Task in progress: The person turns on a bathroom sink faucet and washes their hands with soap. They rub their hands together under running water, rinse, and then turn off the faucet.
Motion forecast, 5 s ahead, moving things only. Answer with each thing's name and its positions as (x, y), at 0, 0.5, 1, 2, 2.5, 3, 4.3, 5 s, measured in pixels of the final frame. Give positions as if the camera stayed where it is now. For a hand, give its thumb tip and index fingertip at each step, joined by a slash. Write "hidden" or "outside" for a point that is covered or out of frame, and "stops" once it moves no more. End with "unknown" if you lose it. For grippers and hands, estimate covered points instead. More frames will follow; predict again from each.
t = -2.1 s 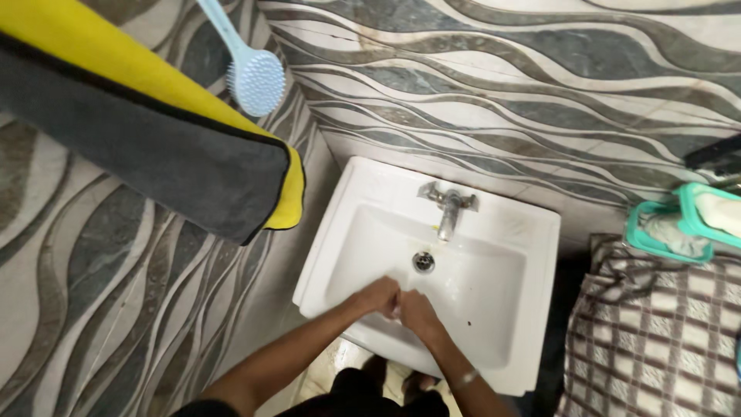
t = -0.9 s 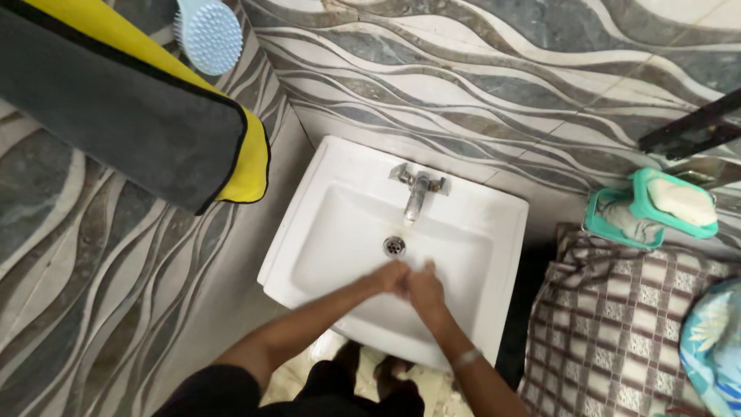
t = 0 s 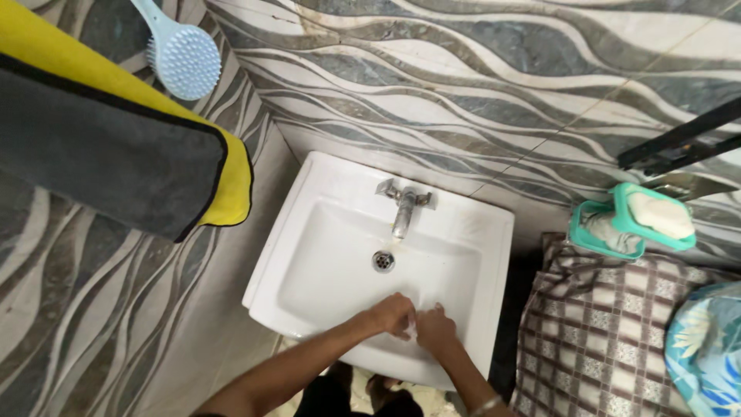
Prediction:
small tan scrubbing cloth: (412, 329) (421, 280) (486, 211) (498, 218) (497, 231) (461, 226) (332, 191) (288, 153)
left hand: (411, 326)/(410, 313) (431, 290)/(424, 269) (471, 227)/(485, 213) (491, 228)/(506, 222) (480, 238)/(496, 235) (441, 240)/(465, 216) (329, 205)/(336, 182) (293, 166)/(297, 147)
right hand: (423, 321)/(422, 316) (425, 270)/(432, 257) (485, 226)/(497, 208) (495, 234)/(498, 217) (500, 245)/(495, 236) (469, 226)/(467, 223) (343, 209)/(333, 187) (291, 169)/(290, 141)

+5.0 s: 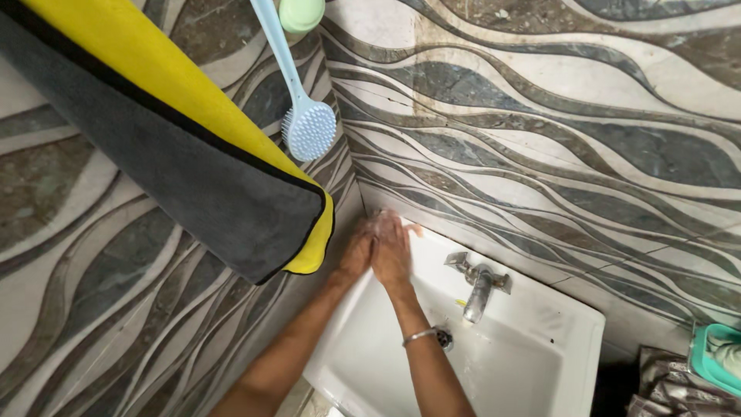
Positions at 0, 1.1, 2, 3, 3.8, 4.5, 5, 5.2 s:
small tan scrubbing cloth: (377, 225) (359, 291) (380, 352) hidden outside outside (575, 357) (528, 333)
left hand: (377, 237)/(384, 219) (353, 305)/(364, 287) (373, 350)/(375, 343) (432, 356)/(433, 355) outside outside (553, 376)/(572, 364) (512, 353)/(529, 336)
right hand: (379, 241)/(384, 215) (367, 304)/(366, 288) (371, 356)/(374, 344) (439, 359)/(435, 353) outside outside (580, 365)/(587, 349) (528, 342)/(533, 322)

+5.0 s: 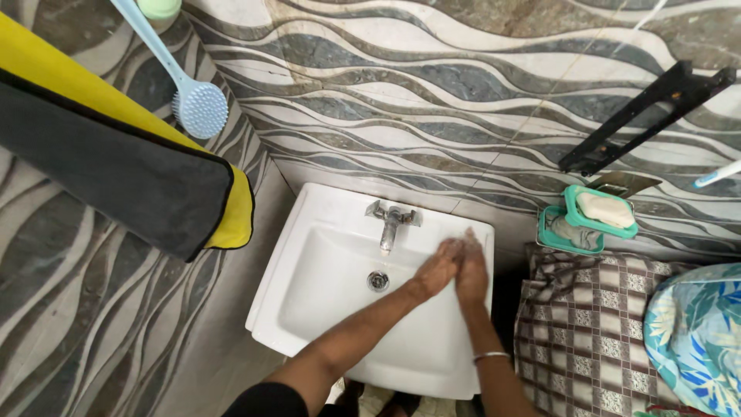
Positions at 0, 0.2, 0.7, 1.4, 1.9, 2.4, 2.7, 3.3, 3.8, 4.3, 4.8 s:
small tan scrubbing cloth: (460, 249) (422, 240) (393, 232) (342, 218) (358, 206) (360, 203) (363, 219) (368, 249) (373, 272) (381, 294) hidden
left hand: (447, 268)/(459, 255) (414, 261)/(423, 243) (373, 225)/(374, 208) (365, 230)/(380, 230) (383, 238)/(390, 233) (383, 234)/(388, 231) (384, 220)/(392, 224) (383, 216)/(393, 226) (383, 242)/(391, 253) (391, 262)/(392, 264) (390, 265)/(388, 270)
right hand: (463, 254)/(467, 240) (423, 248)/(424, 232) (397, 238)/(393, 233) (370, 217)/(381, 209) (382, 220)/(386, 205) (378, 209)/(380, 205) (380, 201)/(381, 197) (406, 229)/(403, 223) (408, 218)/(407, 214) (399, 262)/(395, 256) (395, 262)/(371, 262)

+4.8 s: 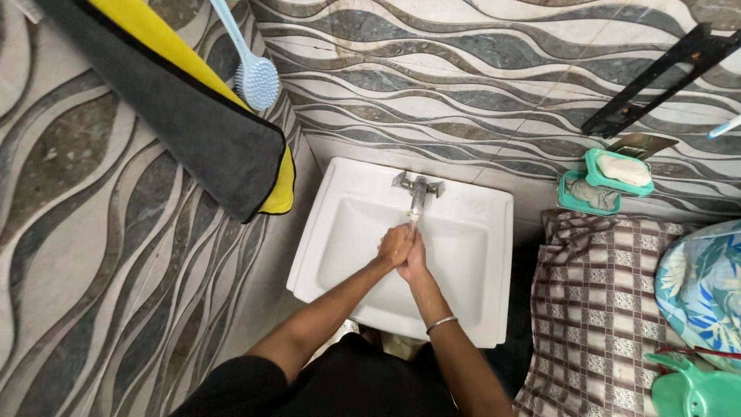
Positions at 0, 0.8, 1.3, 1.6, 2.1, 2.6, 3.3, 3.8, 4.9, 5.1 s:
small tan scrubbing cloth: hidden hidden (391, 261) (386, 237) stops
left hand: (414, 230)/(410, 235) (399, 233)/(408, 233) (378, 247)/(384, 247) (383, 226)/(396, 227) (380, 234)/(394, 235) (358, 191)/(369, 188) (299, 273)/(287, 252) (333, 224)/(326, 197) (350, 282)/(346, 269) (342, 292)/(338, 292)
right hand: (417, 228)/(394, 228) (406, 231)/(395, 238) (413, 240)/(400, 241) (405, 221)/(390, 219) (410, 238)/(394, 232) (378, 184)/(370, 182) (296, 269)/(292, 251) (398, 231)/(399, 238) (385, 276)/(382, 282) (399, 245)/(391, 247)

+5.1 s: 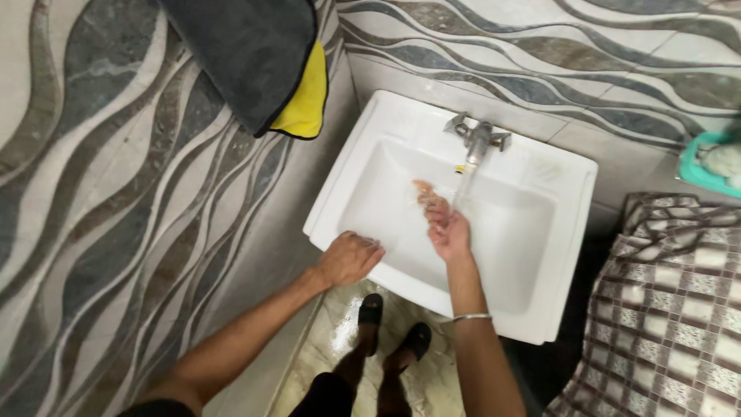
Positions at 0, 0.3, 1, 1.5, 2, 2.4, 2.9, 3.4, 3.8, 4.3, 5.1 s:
small tan scrubbing cloth: (428, 197) (428, 197) (428, 197) (428, 197) (428, 197) (428, 197) (444, 178) (417, 186) (390, 194) (420, 132) (420, 132)
left hand: (377, 253)/(371, 253) (351, 234)/(351, 207) (359, 242)/(359, 215) (487, 312)/(484, 295) (438, 214)/(444, 223) (478, 197)/(492, 198) (477, 193)/(487, 165) (437, 253)/(431, 239) (375, 244)/(374, 234) (425, 205)/(431, 211) (429, 174)/(452, 173)
right hand: (447, 212)/(438, 212) (385, 206)/(383, 205) (335, 230)/(353, 213) (495, 302)/(496, 285) (459, 214)/(447, 215) (497, 193)/(486, 202) (487, 170)/(503, 152) (534, 209)/(568, 187) (474, 222)/(487, 215) (465, 200)/(451, 200) (476, 180)/(459, 167)

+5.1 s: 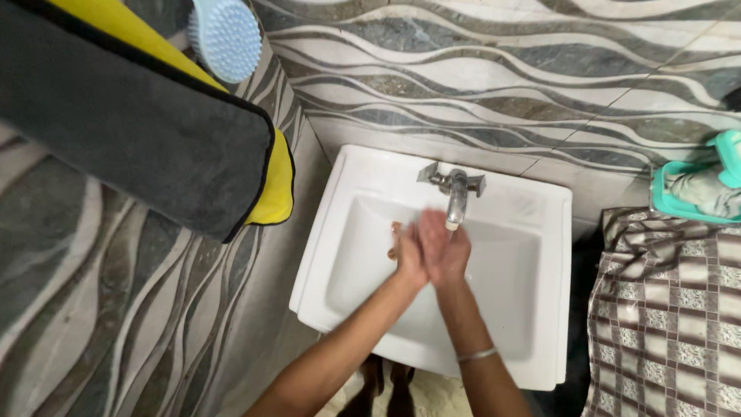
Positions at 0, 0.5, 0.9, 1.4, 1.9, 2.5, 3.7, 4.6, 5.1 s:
small tan scrubbing cloth: (395, 241) (395, 241) (395, 241) (395, 241) (395, 241) (395, 241) (502, 275) (523, 348) hidden
left hand: (410, 221)/(433, 215) (415, 236)/(433, 239) (385, 216)/(402, 214) (394, 220)/(413, 211) (382, 197)/(366, 167) (329, 305)/(302, 277) (451, 355)/(450, 322) (411, 327)/(396, 292) (445, 375)/(423, 324)
right hand: (458, 224)/(439, 211) (453, 241)/(432, 234) (417, 212)/(401, 206) (437, 212)/(417, 204) (436, 233)/(431, 239) (312, 249)/(308, 232) (486, 270)/(488, 261) (503, 332)/(503, 314) (576, 255)/(568, 221)

